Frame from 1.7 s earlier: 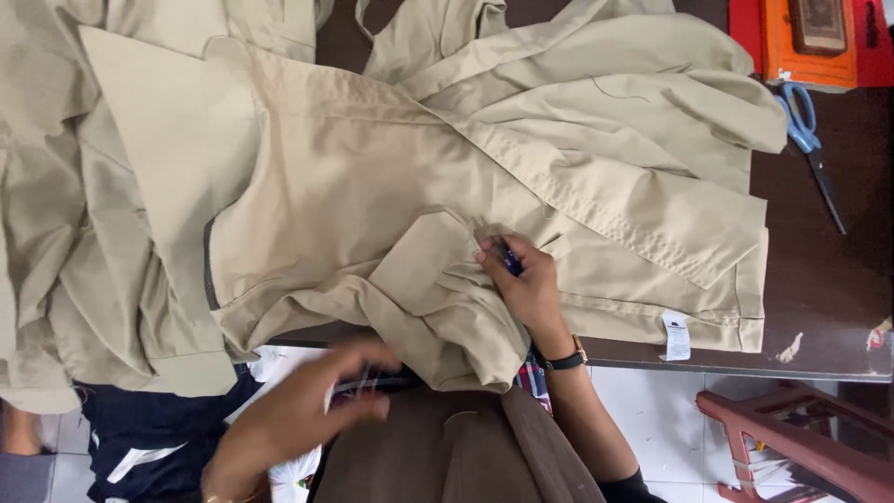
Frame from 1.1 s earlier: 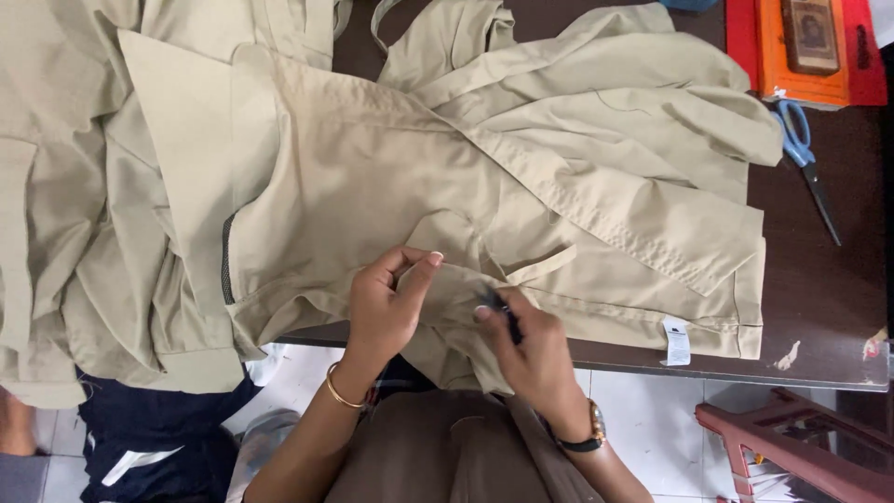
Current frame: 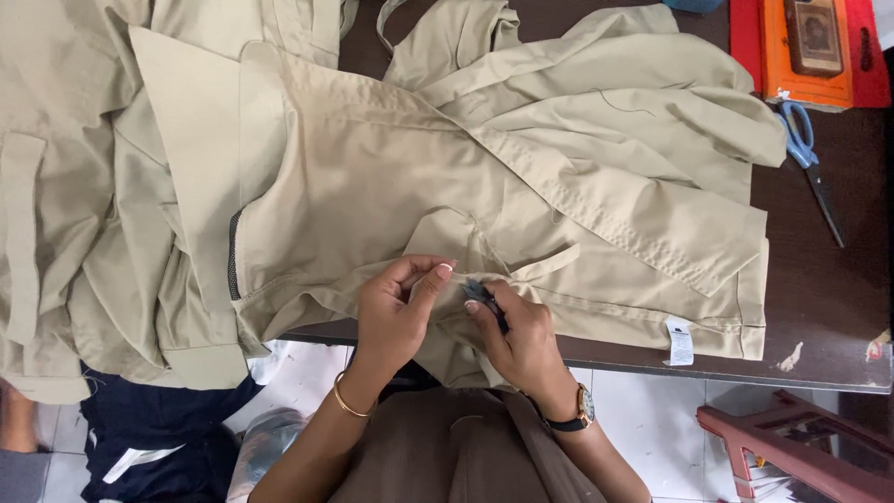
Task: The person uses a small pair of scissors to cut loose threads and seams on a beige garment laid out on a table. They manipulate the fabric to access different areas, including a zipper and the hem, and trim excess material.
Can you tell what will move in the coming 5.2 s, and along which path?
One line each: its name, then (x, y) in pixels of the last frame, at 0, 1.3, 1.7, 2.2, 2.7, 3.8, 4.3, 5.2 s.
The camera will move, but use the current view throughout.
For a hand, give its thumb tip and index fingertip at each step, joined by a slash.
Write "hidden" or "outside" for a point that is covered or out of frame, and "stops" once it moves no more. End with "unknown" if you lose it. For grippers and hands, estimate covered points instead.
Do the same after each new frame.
small dark thread snips: (489, 302) (540, 274) (500, 307) (498, 307) (500, 307) (507, 314) (509, 316) (514, 322)
left hand: (444, 267)/(451, 269) (448, 283)/(443, 273) (460, 292)/(451, 280) (459, 293)/(451, 282) (458, 294)/(449, 283) (475, 307)/(465, 329) (470, 312)/(461, 333) (484, 316)/(475, 334)
right hand: (471, 296)/(476, 298) (523, 272)/(508, 278) (478, 303)/(484, 310) (478, 300)/(486, 314) (482, 301)/(487, 317) (495, 311)/(497, 327) (495, 309)/(492, 330) (501, 323)/(517, 315)

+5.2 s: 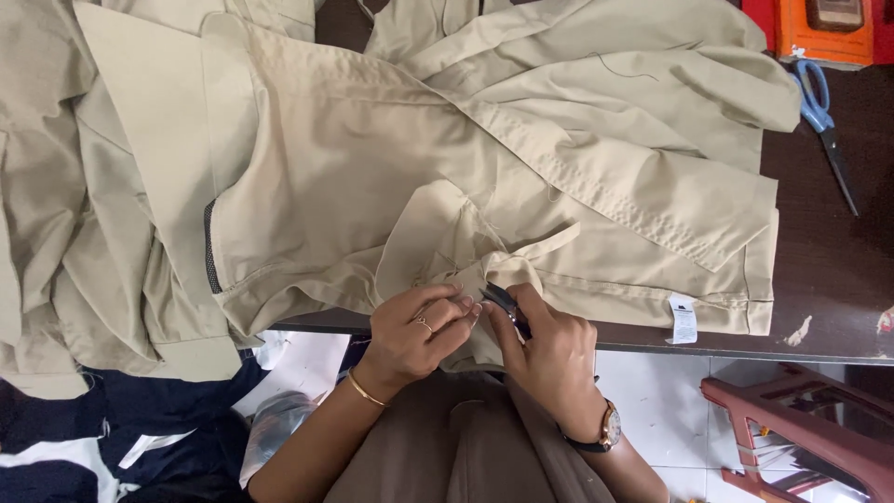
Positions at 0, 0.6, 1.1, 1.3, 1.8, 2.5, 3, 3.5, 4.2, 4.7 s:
small dark thread snips: (507, 306) (506, 307) (507, 306) (508, 307) (526, 314) (518, 274) (516, 278) (518, 275) (510, 290) (518, 293)
left hand: (474, 302)/(465, 321) (476, 296)/(461, 327) (478, 301)/(457, 332) (474, 302)/(456, 334) (477, 307)/(462, 331) (479, 311)/(468, 282) (470, 300)/(473, 297) (414, 279)/(428, 272) (475, 287)/(476, 269) (452, 285)/(457, 291)
right hand: (494, 308)/(511, 299) (490, 310)/(505, 314) (492, 309)/(502, 312) (494, 306)/(503, 313) (512, 297)/(500, 307) (491, 279)/(493, 281) (495, 278)/(492, 285) (497, 277)/(497, 281) (489, 295)/(484, 297) (494, 297)/(491, 291)

